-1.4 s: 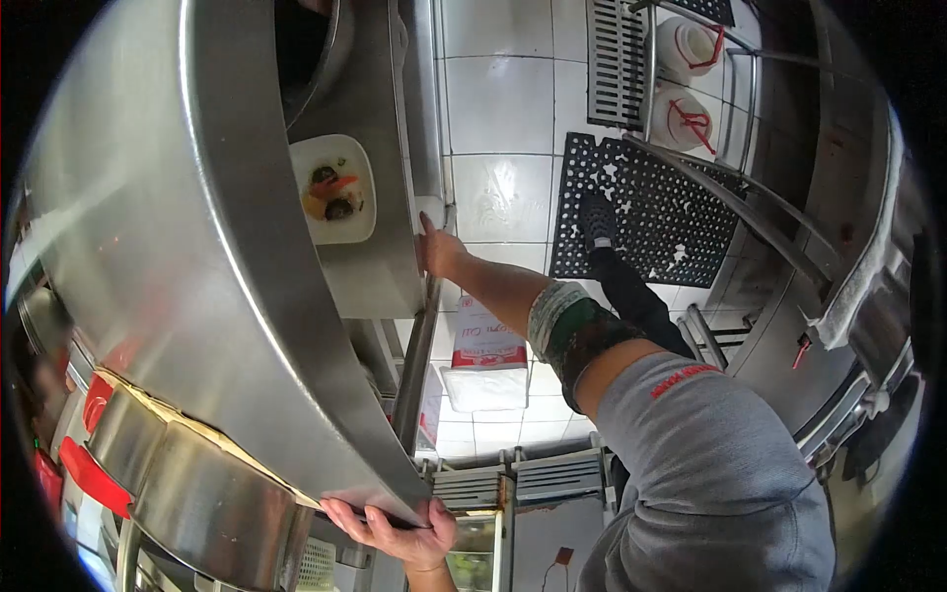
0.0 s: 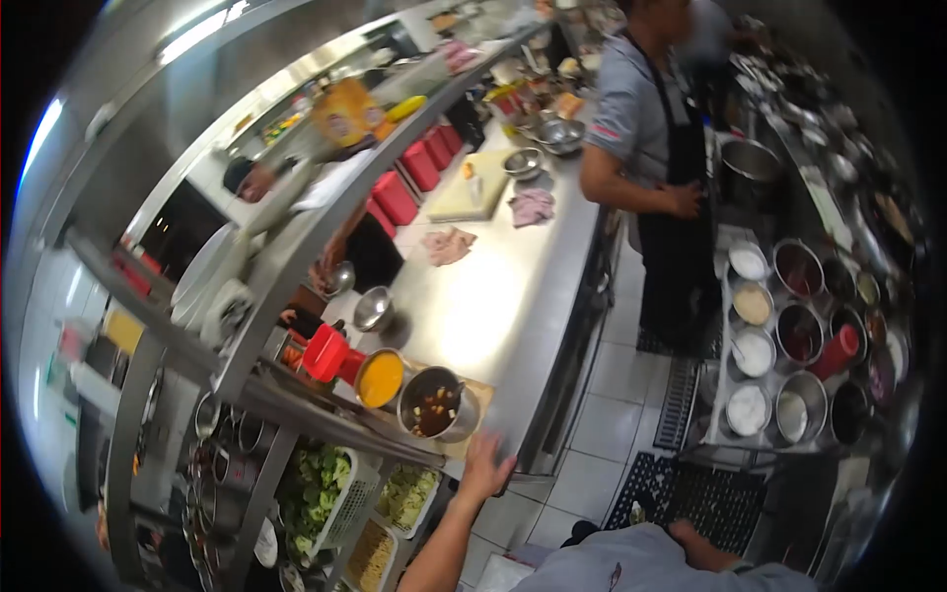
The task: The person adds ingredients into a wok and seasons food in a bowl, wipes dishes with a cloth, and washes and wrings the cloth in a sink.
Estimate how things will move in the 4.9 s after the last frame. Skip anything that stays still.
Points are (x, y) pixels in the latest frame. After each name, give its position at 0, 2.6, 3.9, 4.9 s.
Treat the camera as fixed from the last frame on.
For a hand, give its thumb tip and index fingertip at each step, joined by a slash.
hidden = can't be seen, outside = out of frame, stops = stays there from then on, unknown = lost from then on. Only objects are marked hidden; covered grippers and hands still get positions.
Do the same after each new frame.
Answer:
left hand: (512, 460)/(498, 433) (208, 336)/(196, 329) (541, 548)/(536, 542) (539, 544)/(535, 541)
right hand: (667, 530)/(671, 528) (710, 573)/(705, 579) (715, 507)/(713, 509) (703, 492)/(702, 494)

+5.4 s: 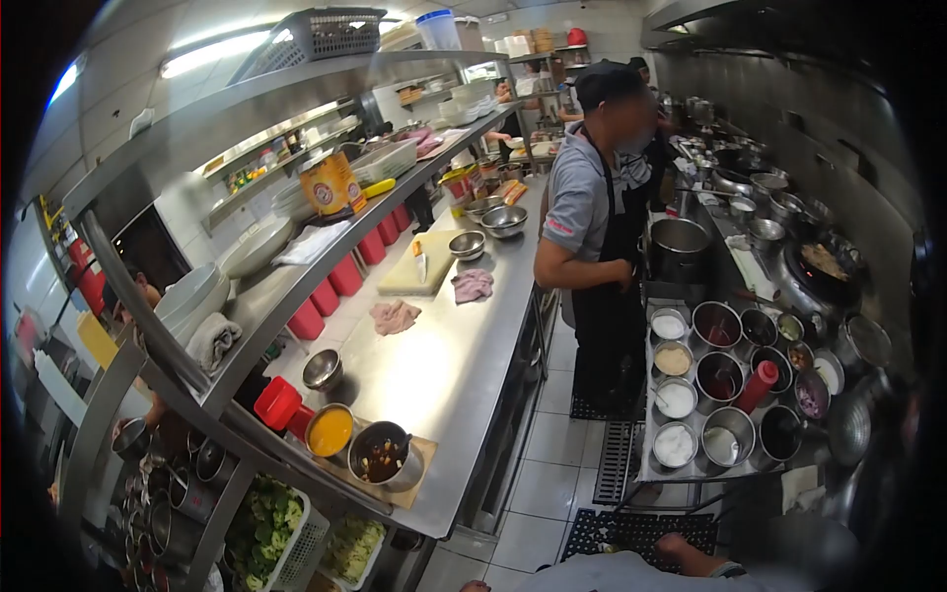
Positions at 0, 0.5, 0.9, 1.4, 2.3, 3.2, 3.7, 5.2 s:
small metal seasoning spoon: hidden hidden hidden (639, 491) (706, 368) (687, 389) (681, 394) (678, 385)
steel bowl with chopped scallions: hidden hidden hidden hidden hidden hidden (372, 304) (505, 327)

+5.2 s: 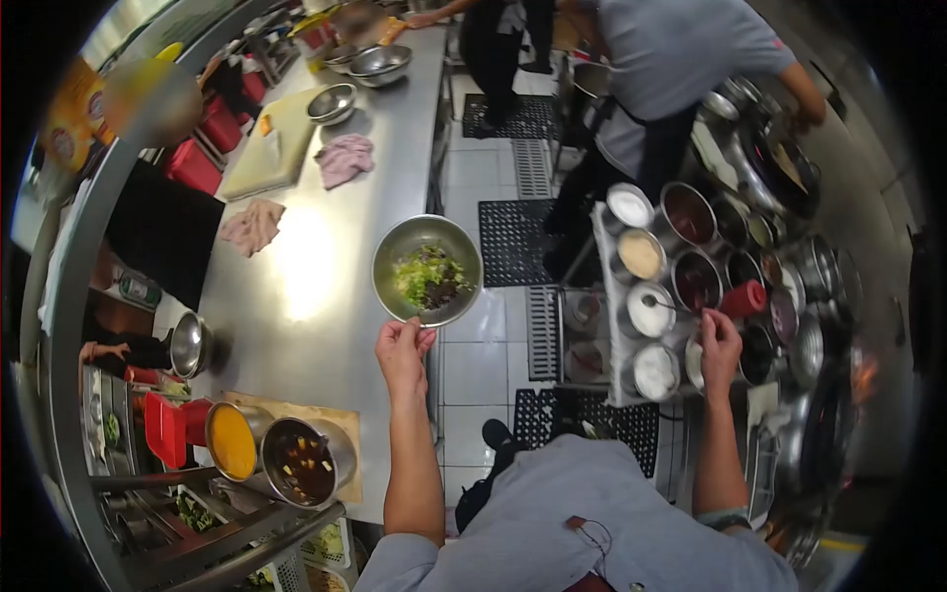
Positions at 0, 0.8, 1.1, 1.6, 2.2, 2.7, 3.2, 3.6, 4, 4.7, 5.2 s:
small metal seasoning spoon: (666, 306) (686, 266) (677, 260) (677, 259) (701, 293) (669, 319) (690, 322) (697, 373) (690, 382) (693, 381) (700, 388)
steel bowl with chopped scallions: (428, 271) (658, 311) (653, 315) (649, 315) (695, 308) (654, 331) (657, 336) (680, 349) (668, 360) (681, 386) (664, 388)
left hand: (412, 317)/(409, 326) (557, 361)/(551, 370) (558, 369)/(554, 375) (556, 368)/(552, 375) (588, 352)/(583, 357) (558, 371)/(553, 377) (560, 369)/(555, 375) (575, 374)/(569, 379) (565, 379)/(558, 383) (571, 394)/(565, 398) (559, 393)/(553, 398)
right hand: (711, 317)/(707, 313) (712, 278)/(712, 274) (696, 266)/(696, 264) (706, 265)/(701, 265) (730, 301)/(728, 298) (696, 329)/(691, 328) (729, 332)/(722, 331) (721, 385)/(722, 382) (713, 398)/(709, 395) (712, 397)/(714, 394) (735, 404)/(729, 401)

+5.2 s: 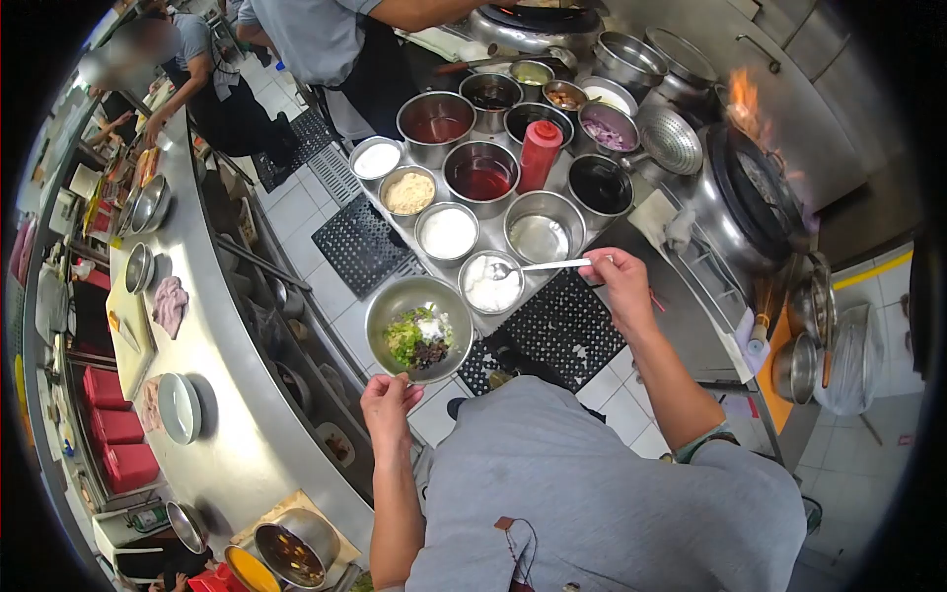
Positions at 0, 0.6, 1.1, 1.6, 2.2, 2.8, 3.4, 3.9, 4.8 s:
small metal seasoning spoon: (542, 266) (470, 240) hidden hidden hidden (491, 245) stops
steel bowl with chopped scallions: (419, 329) (394, 341) (414, 315) (427, 177) (453, 133) (411, 172) (402, 197) (399, 198) (409, 169)
metal sauce spoon: hidden (496, 89) (490, 104) (526, 64) (526, 73) (516, 85) (494, 106) stops
left hand: (402, 374)/(399, 382) (396, 386)/(394, 396) (457, 316)/(455, 323) (454, 167)/(452, 174) (474, 126)/(472, 130) (455, 150)/(452, 156) (464, 159)/(461, 165) (469, 157)/(469, 162) (480, 129)/(479, 133)
right hand: (593, 254)/(585, 255) (520, 232)/(527, 231) (504, 112)/(514, 123) (564, 68)/(567, 80) (579, 74)/(580, 75) (543, 84)/(549, 94) (576, 96)/(572, 98) (567, 98)/(564, 99) (584, 93)/(581, 93)

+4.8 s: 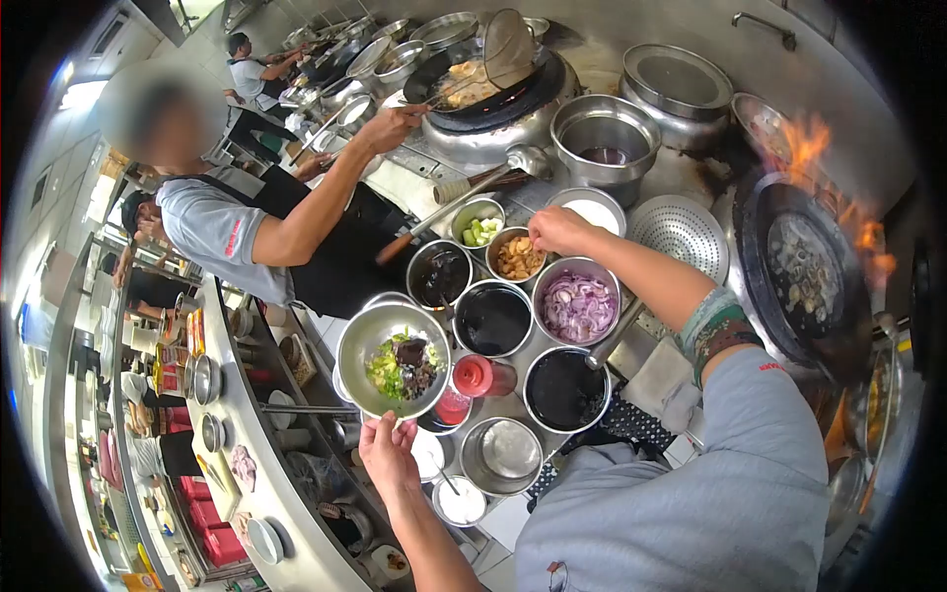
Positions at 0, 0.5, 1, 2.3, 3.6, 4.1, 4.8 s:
steel bowl with chopped scallions: (394, 361) (445, 279) (440, 286) (371, 573) (283, 579) stops
fried garlic cloves: (518, 255) (456, 254) (453, 287) (376, 572) (284, 578) stops
shallow white ceramic bowl: (265, 540) (265, 540) (265, 540) (265, 540) (253, 509) outside outside
left hand: (387, 414)/(385, 421) (428, 331)/(425, 336) (421, 342)/(418, 346) outside outside outside outside
right hand: (542, 242)/(539, 241) (482, 253)/(484, 250) (476, 268)/(478, 268) (371, 556)/(364, 544) (258, 498)/(260, 496) outside unknown

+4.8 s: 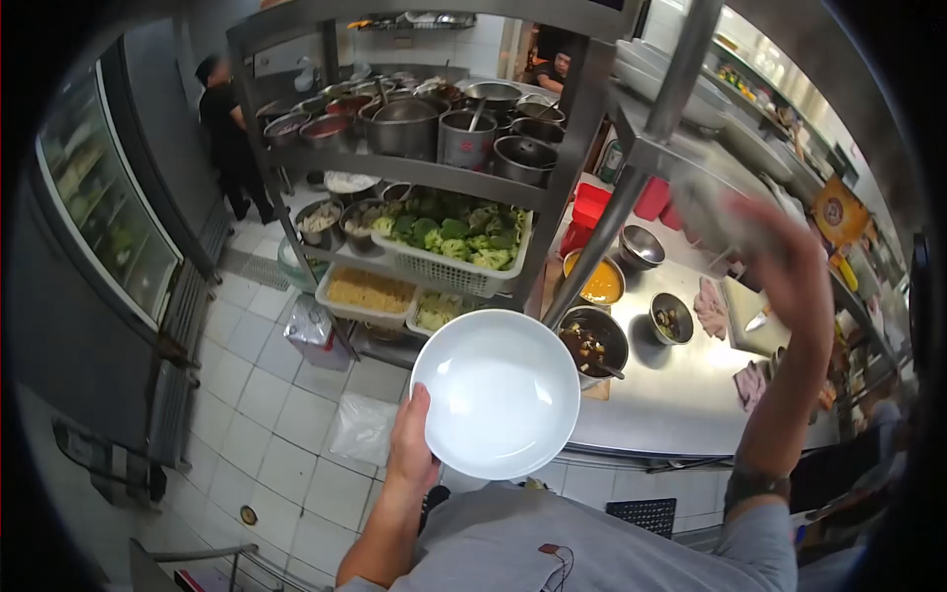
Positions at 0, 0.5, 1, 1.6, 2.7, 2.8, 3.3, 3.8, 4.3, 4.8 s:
shallow white ceramic bowl: (494, 394) (516, 366) (511, 356) (517, 332) (505, 399) (516, 399) (615, 370) (618, 368) (614, 362) (632, 387)
gray towel: (718, 219) (496, 425) (565, 291) (497, 404) (719, 149) stops
thin white cloth: (792, 207) (792, 207) (792, 207) (792, 207) (792, 207) (780, 202) (661, 342) (643, 329) (627, 325) (625, 372)
left hand: (421, 385)/(450, 370) (461, 351)/(473, 335) (458, 331)/(476, 321) (479, 334)/(472, 303) (453, 403)/(452, 384) (463, 400)/(470, 378) (601, 351)/(594, 337) (609, 353)/(598, 325) (604, 345)/(593, 318) (617, 366)/(612, 342)
right hand: (726, 248)/(706, 199) (548, 428)/(521, 415) (567, 340)/(549, 313) (542, 404)/(514, 394) (782, 188)/(788, 181) (779, 211)/(777, 201) (659, 367)/(656, 359) (647, 355)/(645, 327) (636, 357)/(636, 325) (620, 387)/(622, 370)

